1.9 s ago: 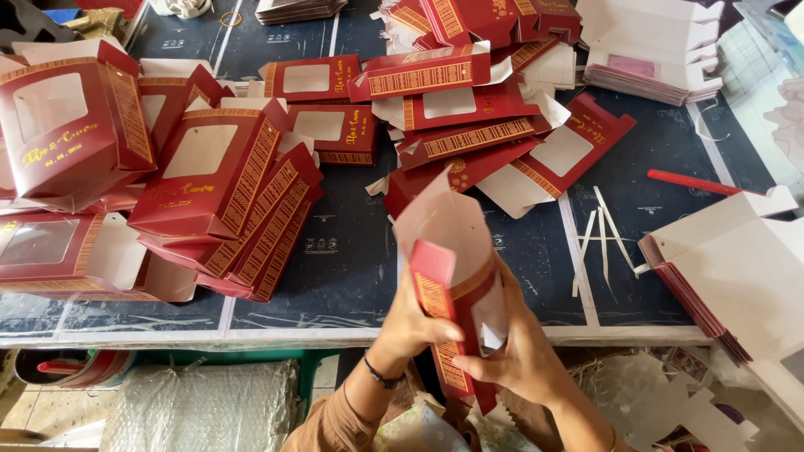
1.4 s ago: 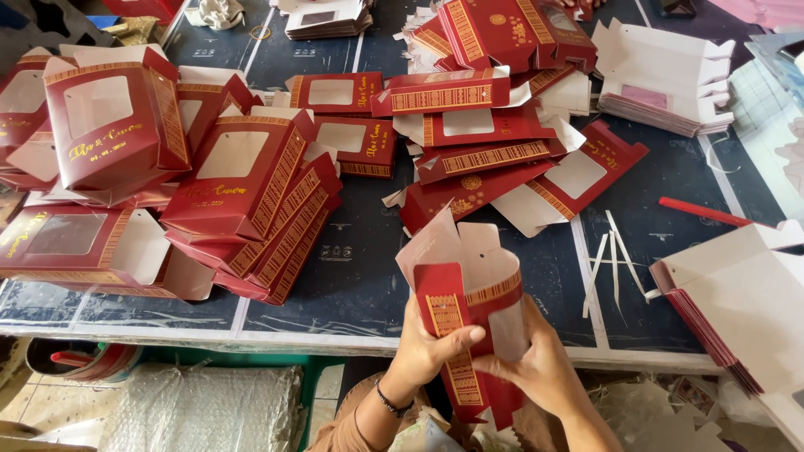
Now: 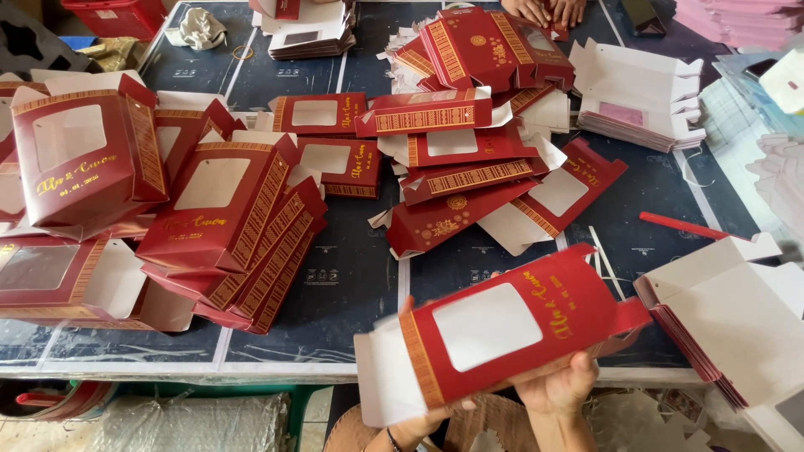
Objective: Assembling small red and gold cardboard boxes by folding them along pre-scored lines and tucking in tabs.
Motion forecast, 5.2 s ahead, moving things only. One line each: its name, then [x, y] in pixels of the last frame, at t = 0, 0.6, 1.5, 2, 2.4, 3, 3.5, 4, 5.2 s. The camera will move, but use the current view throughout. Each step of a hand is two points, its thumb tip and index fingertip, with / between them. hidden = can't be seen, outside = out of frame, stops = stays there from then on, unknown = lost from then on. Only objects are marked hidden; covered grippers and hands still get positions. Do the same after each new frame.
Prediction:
red and gold windowed cardboard box: [505, 331] [511, 311] [500, 273] [510, 266] [488, 268] [482, 271] [489, 266] [490, 274] [489, 273]
left hand: [472, 390]/[463, 340] [484, 352]/[470, 272] [473, 301]/[452, 224] [480, 284]/[474, 219] [451, 263]/[454, 220] [457, 273]/[467, 255] [453, 250]/[483, 228] [463, 256]/[443, 263] [469, 269]/[460, 244]
right hand: [584, 353]/[553, 297] [607, 295]/[588, 219] [526, 303]/[552, 240] [564, 267]/[542, 228] [536, 266]/[520, 224] [534, 284]/[546, 234] [550, 282]/[531, 271] [545, 285]/[552, 281] [521, 264]/[524, 260]

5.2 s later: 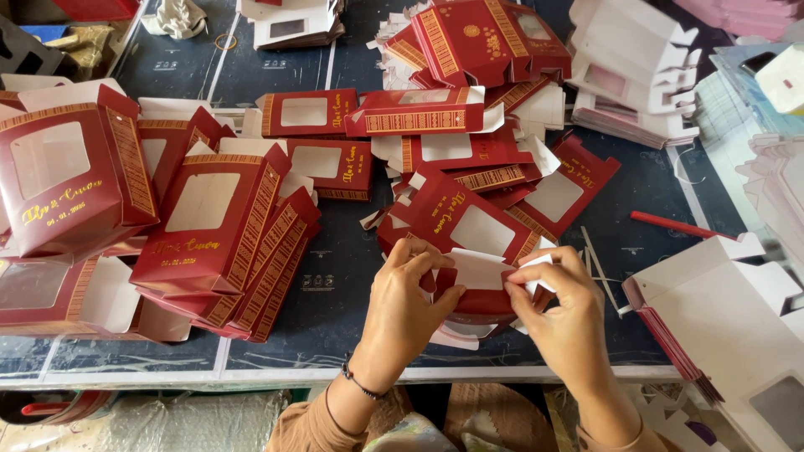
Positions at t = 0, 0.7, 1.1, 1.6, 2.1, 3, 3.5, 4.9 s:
red and gold windowed cardboard box: [480, 294] [484, 297] [474, 294] [457, 327] [458, 341] [456, 331] [463, 334] [473, 344]
left hand: [460, 289]/[452, 264] [458, 290]/[461, 275] [440, 286]/[416, 246] [464, 270]/[473, 266] [454, 298]/[447, 294] [429, 360]/[459, 340] [450, 330]/[478, 318] [461, 398]/[483, 350]
right hand: [511, 285]/[513, 282] [508, 296]/[510, 296] [511, 305]/[528, 246] [499, 381]/[517, 299] [454, 396]/[484, 323] [461, 358]/[466, 363] [465, 347]/[491, 371] [494, 358]/[510, 378]

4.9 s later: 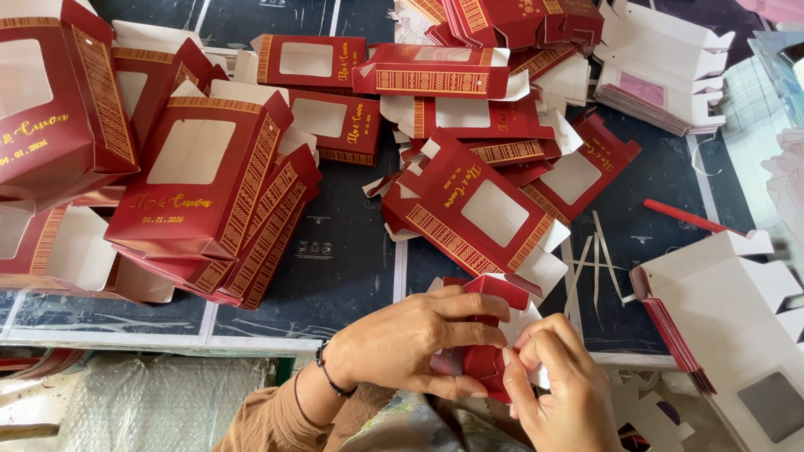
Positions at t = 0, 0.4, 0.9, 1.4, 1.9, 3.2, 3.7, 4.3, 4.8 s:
red and gold windowed cardboard box: [490, 336] [492, 342] [500, 349] [503, 336] [491, 314] [514, 292] [516, 304] [521, 290] [505, 287]
left hand: [482, 398]/[504, 345] [485, 403]/[506, 350] [504, 415]/[509, 370] [488, 380]/[517, 334] [480, 331]/[499, 295] [484, 334]/[486, 303] [498, 367]/[526, 302] [507, 348]/[532, 307] [526, 350]/[514, 308]
right hand: [508, 351]/[524, 373] [510, 391]/[519, 375] [523, 415]/[510, 395] [503, 380]/[513, 380] [485, 350]/[493, 349] [534, 324]/[536, 284] [526, 345]/[528, 306] [542, 338]/[546, 335] [543, 345]/[554, 333]

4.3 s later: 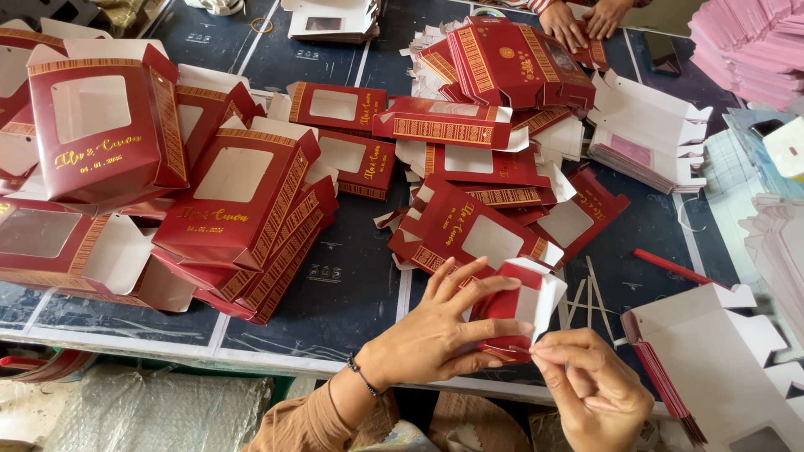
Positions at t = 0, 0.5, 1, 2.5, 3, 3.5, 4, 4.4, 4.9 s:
red and gold windowed cardboard box: [515, 311] [501, 308] [526, 334] [517, 334] [516, 335] [519, 331] [519, 328] [515, 324] [510, 324]
left hand: [501, 363]/[525, 328] [518, 365]/[508, 327] [524, 376]/[523, 349] [519, 386]/[526, 355] [521, 383]/[532, 345] [511, 361]/[534, 345] [511, 359]/[525, 350] [507, 349]/[527, 341] [520, 360]/[515, 350]
right hand: [533, 357]/[537, 353] [534, 364]/[544, 352] [526, 360]/[541, 355] [530, 399]/[525, 400] [512, 393]/[523, 363] [497, 389]/[515, 362] [501, 377]/[515, 361] [542, 396]/[531, 378] [537, 379]/[535, 373]

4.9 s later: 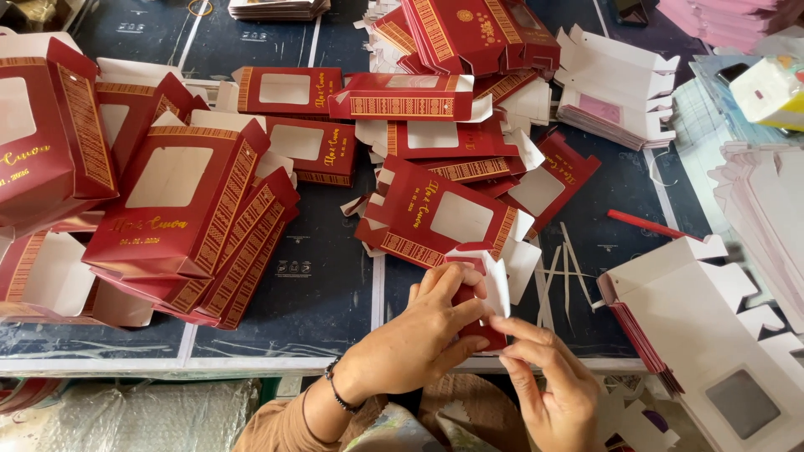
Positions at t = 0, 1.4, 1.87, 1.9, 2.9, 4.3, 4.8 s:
red and gold windowed cardboard box: [477, 304] [495, 340] [495, 338] [495, 338] [509, 324] [530, 350] [533, 344]
left hand: [489, 340]/[485, 330] [493, 372]/[515, 344] [500, 386]/[525, 354] [498, 387]/[523, 355] [488, 374]/[480, 356] [514, 348]/[533, 329] [516, 338]/[526, 319]
right hand: [507, 357]/[506, 351] [523, 351]/[539, 371] [520, 348]/[538, 371] [523, 350]/[534, 369] [521, 393]/[524, 356] [565, 364]/[547, 327] [568, 353]/[545, 341]

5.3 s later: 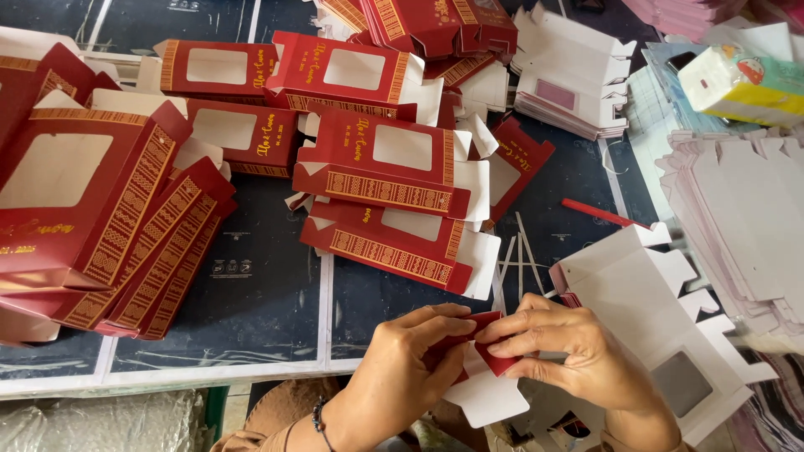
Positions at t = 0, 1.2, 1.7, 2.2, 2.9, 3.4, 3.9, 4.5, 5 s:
red and gold windowed cardboard box: [477, 357] [487, 358] [485, 362] [477, 364] [467, 367] [470, 371] [439, 368] [442, 358] [442, 350]
left hand: [465, 349]/[475, 327] [476, 341]/[466, 344] [478, 345]/[467, 348] [471, 374]/[484, 341] [441, 391]/[461, 330] [445, 356]/[463, 330] [425, 328]/[446, 308] [421, 323]/[424, 324] [410, 333]/[435, 321]
right hand: [506, 373]/[493, 355] [497, 373]/[494, 362] [495, 373]/[486, 354] [501, 374]/[489, 353] [500, 426]/[499, 360] [494, 390]/[493, 352] [492, 412]/[479, 328] [484, 352]/[508, 316] [443, 357]/[448, 354]

